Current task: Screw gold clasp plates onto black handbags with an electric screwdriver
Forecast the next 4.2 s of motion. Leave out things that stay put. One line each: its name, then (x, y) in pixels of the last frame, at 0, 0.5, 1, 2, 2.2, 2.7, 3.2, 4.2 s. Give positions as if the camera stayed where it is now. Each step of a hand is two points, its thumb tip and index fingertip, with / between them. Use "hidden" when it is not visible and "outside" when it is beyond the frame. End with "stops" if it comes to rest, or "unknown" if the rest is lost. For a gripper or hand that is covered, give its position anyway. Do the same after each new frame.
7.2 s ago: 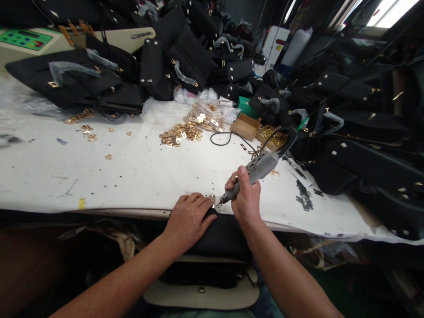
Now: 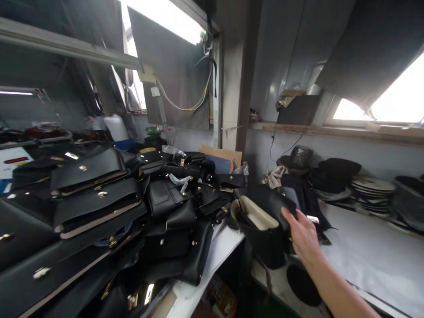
black handbag with cream lining: (265, 224) (218, 156) (221, 172) stops
black handbag with gold clasp: (193, 252) (193, 252) (193, 252) (204, 248) (193, 265) (186, 298) (190, 296) (189, 293)
black handbag with wrapped handle: hidden (242, 221) (242, 221) (242, 241) (240, 242) (228, 239) (235, 253) (234, 258)
right hand: (284, 212)/(282, 210) (227, 151)/(227, 155) (228, 163)/(228, 169) (230, 214)/(237, 217) (224, 223)/(233, 221) (212, 221)/(220, 220) (228, 234)/(226, 215) (238, 244)/(236, 239)

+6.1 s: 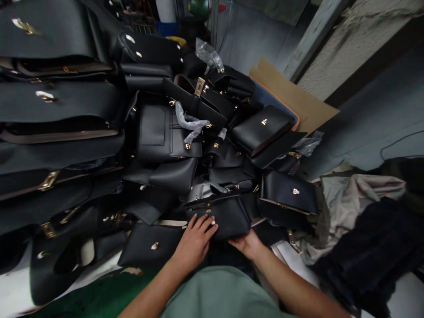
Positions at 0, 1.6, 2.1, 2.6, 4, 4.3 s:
black handbag with gold clasp: (152, 245) (142, 259) hidden hidden (157, 256) (157, 256)
black handbag with wrapped handle: (222, 217) (196, 245) stops
black handbag with gold clasp: (171, 175) (186, 188) (155, 246) (124, 248) (114, 251) (119, 253)
black handbag with back pocket: (167, 132) (167, 132) (167, 132) (167, 132) (170, 147) (182, 203)
left hand: (207, 240)/(220, 226) (163, 273)/(167, 244) unknown
right hand: (237, 219)/(231, 221) (201, 170)/(197, 174) (151, 270)/(163, 256) (134, 265)/(132, 241) (186, 144)/(189, 144) (210, 174)/(208, 173)

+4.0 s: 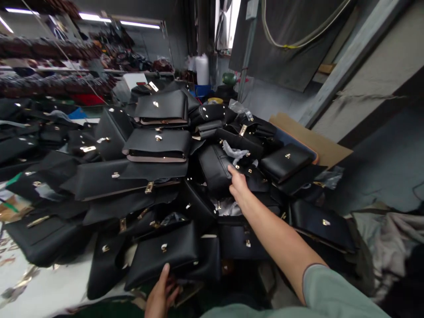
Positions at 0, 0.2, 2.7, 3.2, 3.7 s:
black handbag with back pocket: (217, 169) (228, 212) (223, 238) stops
black handbag with gold clasp: hidden hidden (261, 206) (271, 214) (271, 214)
black handbag with gold clasp: (158, 144) (158, 144) (158, 144) (158, 144) (158, 154)
right hand: (229, 167)/(230, 167) (251, 190)/(248, 191) (287, 221)/(289, 199) (218, 173)/(218, 168) (174, 166)/(179, 164)

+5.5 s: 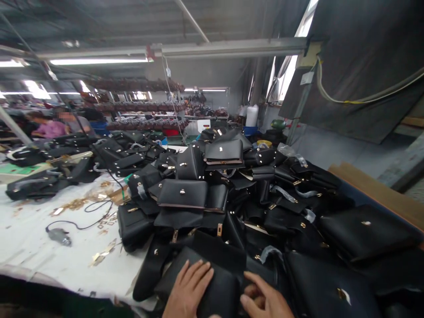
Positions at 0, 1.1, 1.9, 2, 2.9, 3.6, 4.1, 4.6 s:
black handbag with gold clasp: (202, 283) (177, 275) (185, 275) (185, 275) (184, 272) (194, 277) (187, 251) (187, 251)
black handbag with gold clasp: (182, 194) (176, 196) (123, 275) (115, 286) (144, 268) (155, 260) (156, 262) (157, 263)
black handbag with gold clasp: (189, 163) (189, 163) (189, 163) (189, 163) (189, 163) (189, 163) (187, 171) (195, 178)
left hand: (214, 309)/(215, 268) outside/(195, 316) (107, 257)/(118, 251) (107, 254)/(123, 248) (125, 247)/(130, 248) (152, 252)/(156, 262) unknown

